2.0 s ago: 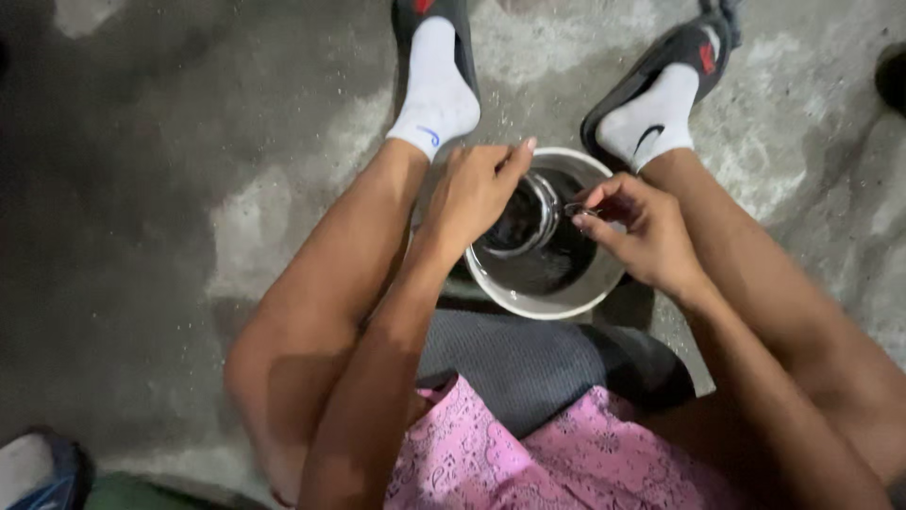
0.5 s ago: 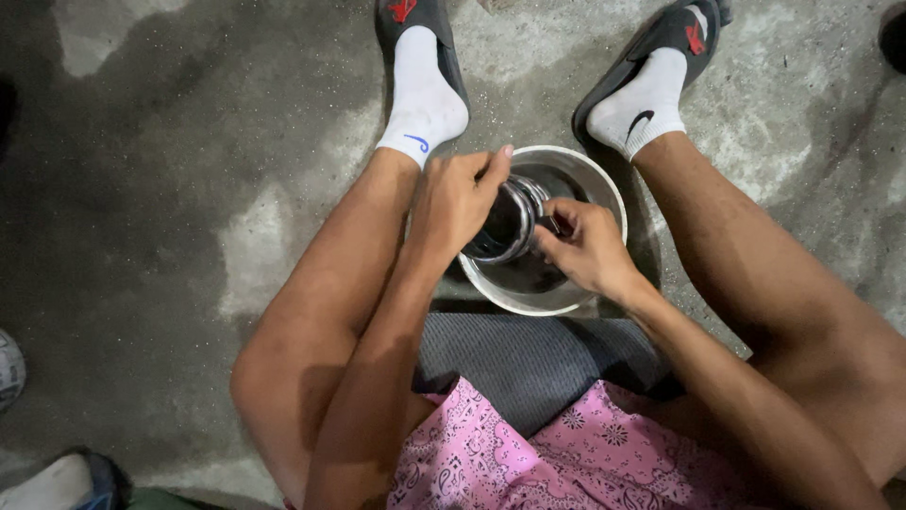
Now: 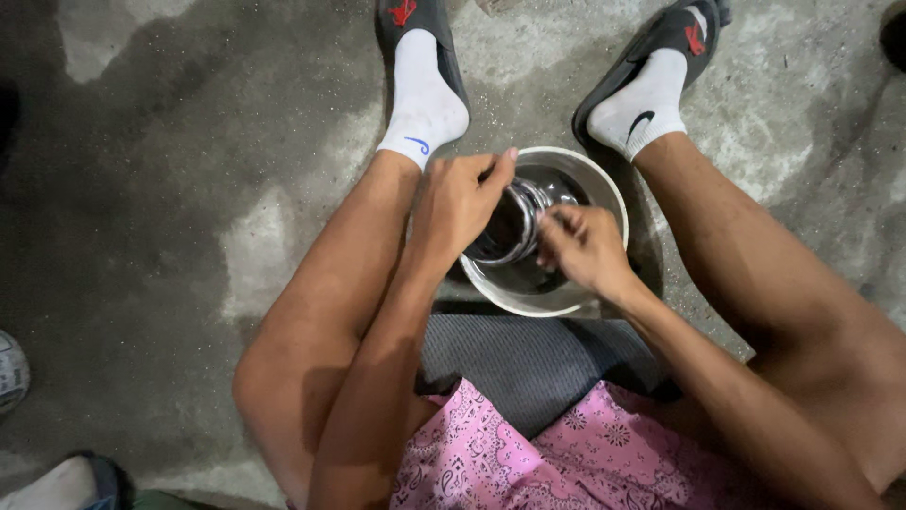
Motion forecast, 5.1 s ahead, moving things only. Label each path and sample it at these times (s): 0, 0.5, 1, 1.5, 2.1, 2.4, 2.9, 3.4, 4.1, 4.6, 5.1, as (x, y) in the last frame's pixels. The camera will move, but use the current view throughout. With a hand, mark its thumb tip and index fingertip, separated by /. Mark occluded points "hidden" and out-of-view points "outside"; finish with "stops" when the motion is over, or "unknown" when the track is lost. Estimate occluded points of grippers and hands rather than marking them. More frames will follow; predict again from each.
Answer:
metal coil spring: (507, 221) (626, 243) (718, 264) (763, 259) (753, 288) (777, 310) (754, 329) (763, 318) (699, 368) (756, 360) (758, 359)
small dark piece of sandpaper: (549, 221) hidden hidden hidden hidden hidden (776, 336) (775, 318) hidden hidden hidden
left hand: (515, 150)/(500, 172) (642, 181)/(610, 202) (740, 204)/(700, 222) (786, 203)/(746, 219) (778, 236)/(738, 249) (803, 265)/(763, 276) (772, 288)/(735, 295) (785, 273)/(752, 279) (730, 329)/(701, 332) (779, 315)/(750, 318) (784, 322)/(755, 325)
right hand: (539, 219)/(539, 236) (638, 230)/(633, 249) (724, 242)/(721, 266) (775, 244)/(762, 265) (768, 281)/(753, 297) (791, 309)/(782, 325) (762, 333)/(747, 340) (771, 313)/(757, 330) (702, 338)/(694, 357) (743, 326)/(736, 345) (757, 346)/(749, 363)

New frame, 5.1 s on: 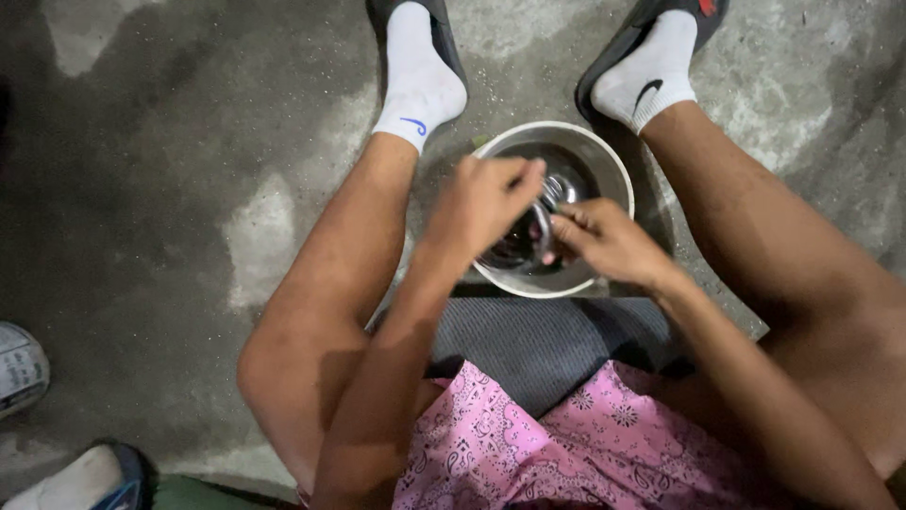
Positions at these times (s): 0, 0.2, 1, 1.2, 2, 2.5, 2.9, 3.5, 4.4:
metal coil spring: (524, 227) (500, 255) (451, 243) (444, 254) (425, 263) (416, 269) (415, 269) (422, 275) (432, 248)
small dark piece of sandpaper: hidden (533, 234) hidden hidden (469, 337) (465, 331) hidden hidden (494, 268)
left hand: (542, 167)/(526, 183) (506, 194)/(496, 201) (457, 178)/(443, 194) (453, 185)/(441, 201) (404, 195)/(404, 213) (394, 196)/(400, 217) (383, 195)/(401, 210) (400, 214)/(407, 229) (381, 191)/(395, 198)
right hand: (544, 218)/(542, 244) (525, 237)/(526, 261) (523, 267)/(529, 260) (519, 285)/(520, 270) (476, 353)/(436, 320) (464, 349)/(426, 297) (458, 331)/(433, 296) (488, 330)/(505, 316) (506, 280)/(493, 255)

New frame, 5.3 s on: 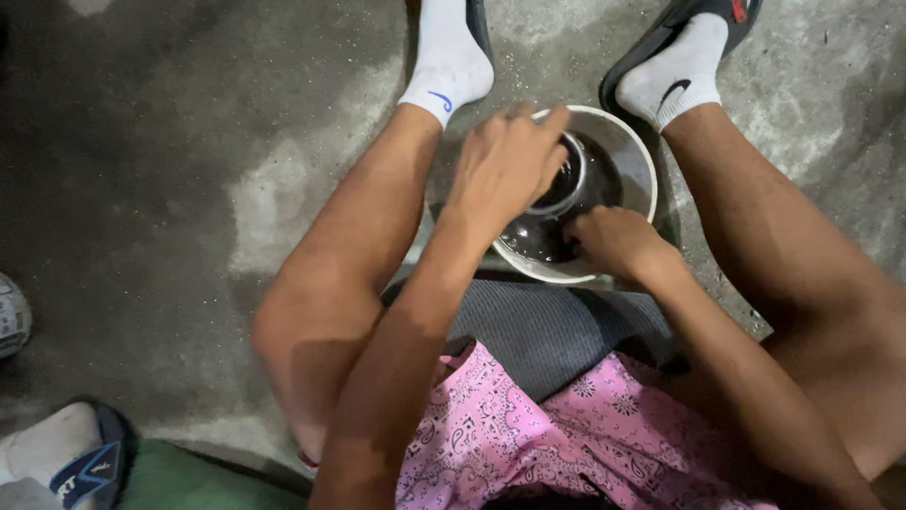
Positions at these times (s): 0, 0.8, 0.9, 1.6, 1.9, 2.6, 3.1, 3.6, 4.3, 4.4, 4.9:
metal coil spring: (555, 173) (547, 207) (544, 210) (523, 199) (516, 210) (496, 208) (490, 189) (481, 183) (475, 175) (472, 176) (479, 165)
small dark piece of sandpaper: hidden (593, 201) (594, 197) (572, 196) (563, 195) (551, 212) (551, 178) hidden hidden hidden hidden
left hand: (563, 151)/(555, 119) (554, 180)/(540, 162) (552, 181)/(541, 164) (528, 170)/(515, 154) (515, 177)/(504, 161) (493, 170)/(482, 154) (483, 152)/(472, 138) (482, 142)/(466, 128) (476, 132)/(459, 124) (476, 138)/(463, 129) (482, 124)/(468, 108)
right hand: (578, 254)/(574, 243) (580, 198)/(578, 193) (576, 184)/(575, 186) (556, 202)/(567, 207) (550, 189)/(565, 199) (545, 217)/(550, 201) (532, 164)/(539, 170) (523, 151)/(529, 158) (515, 190)/(526, 197) (517, 154)/(525, 162) (525, 183)/(535, 178)

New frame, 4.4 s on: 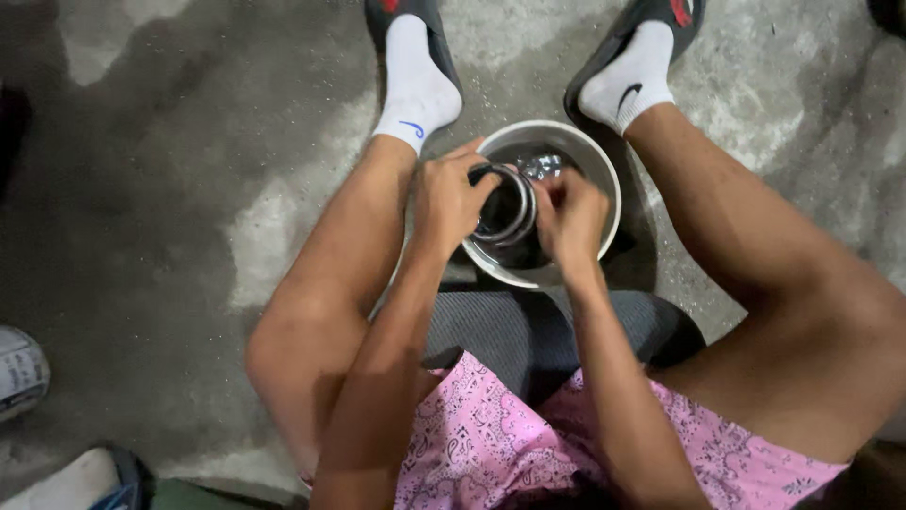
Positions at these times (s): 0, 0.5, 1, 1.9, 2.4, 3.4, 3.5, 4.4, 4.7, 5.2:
metal coil spring: (500, 204) (506, 195) (512, 205) (526, 205) (528, 202) (537, 211) (535, 216) (527, 210) (527, 218) (523, 228)
left hand: (501, 173)/(488, 165) (506, 161)/(492, 148) (511, 172)/(498, 163) (527, 165)/(515, 157) (525, 170)/(512, 151) (532, 184)/(519, 179) (536, 187)/(518, 185) (521, 183)/(511, 178) (515, 193)/(515, 184) (506, 204)/(514, 193)
right hand: (536, 182)/(543, 188) (545, 206)/(554, 202) (551, 197)/(554, 195) (554, 215)/(563, 218) (559, 178)/(566, 185) (567, 190)/(571, 204) (562, 167)/(565, 176) (559, 198)/(555, 201) (556, 221)/(555, 224) (545, 243)/(551, 242)

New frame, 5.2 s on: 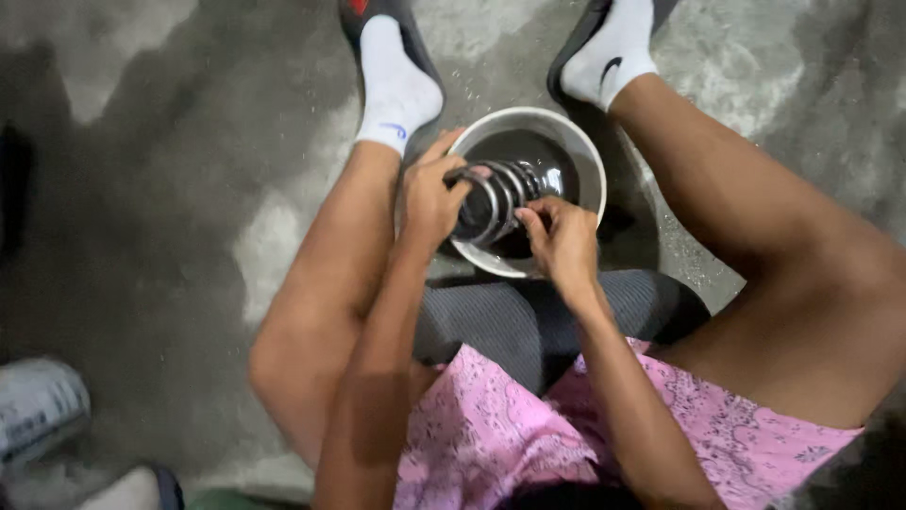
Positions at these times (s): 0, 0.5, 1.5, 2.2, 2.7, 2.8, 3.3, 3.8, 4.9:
metal coil spring: (494, 201) (498, 206) (511, 211) (498, 227) (507, 205) (515, 209) (521, 205) (527, 197) (527, 200)
small dark piece of sandpaper: hidden hidden hidden hidden hidden hidden hidden (557, 183) (545, 209)
left hand: (475, 179)/(481, 166) (481, 182)/(479, 172) (505, 204)/(500, 192) (503, 214)/(502, 201) (495, 186)/(493, 180) (499, 188)/(497, 183) (522, 191)/(517, 187) (524, 155)/(514, 152) (524, 136)/(516, 134)
right hand: (520, 215)/(528, 214) (524, 218)/(533, 216) (522, 205)/(522, 222) (508, 177)/(512, 192) (514, 250)/(531, 249) (535, 259)/(543, 255) (553, 255)/(548, 249) (552, 193)/(552, 171) (546, 215)/(563, 190)

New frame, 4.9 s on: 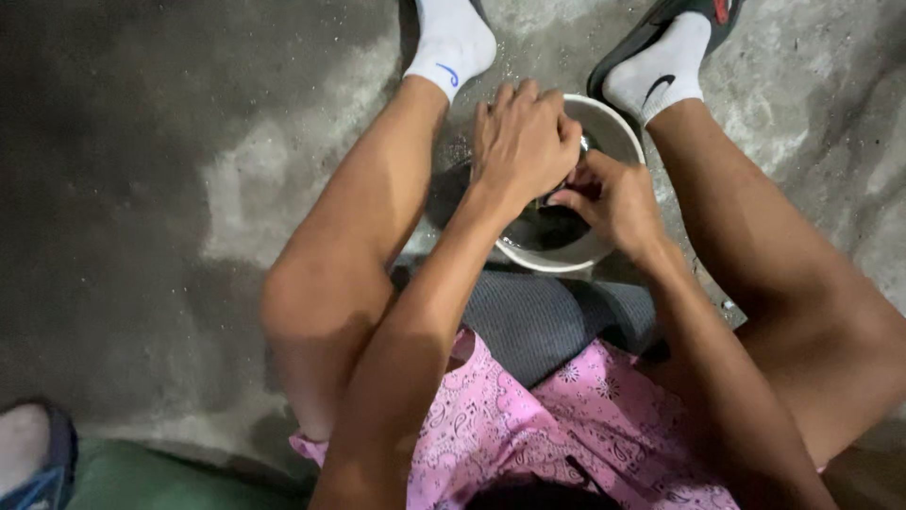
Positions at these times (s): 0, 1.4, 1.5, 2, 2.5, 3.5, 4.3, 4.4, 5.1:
metal coil spring: (549, 181) hidden hidden hidden (507, 181) (488, 176) (469, 178) (464, 171) (446, 171)
small dark piece of sandpaper: (556, 195) hidden hidden hidden hidden (528, 221) (518, 160) (515, 164) (499, 175)
left hand: (565, 118)/(554, 115) (526, 123)/(517, 117) (525, 127)/(516, 117) (518, 123)/(506, 104) (514, 120)/(502, 104) (507, 86)/(457, 125) (498, 95)/(474, 123) (491, 91)/(463, 127) (441, 89)/(424, 123)
right hand: (557, 201)/(577, 181) (524, 200)/(514, 169) (509, 199)/(514, 155) (497, 207)/(500, 153) (509, 201)/(499, 179) (530, 226)/(522, 217) (510, 167)/(510, 156) (505, 171)/(509, 158) (492, 182)/(486, 165)

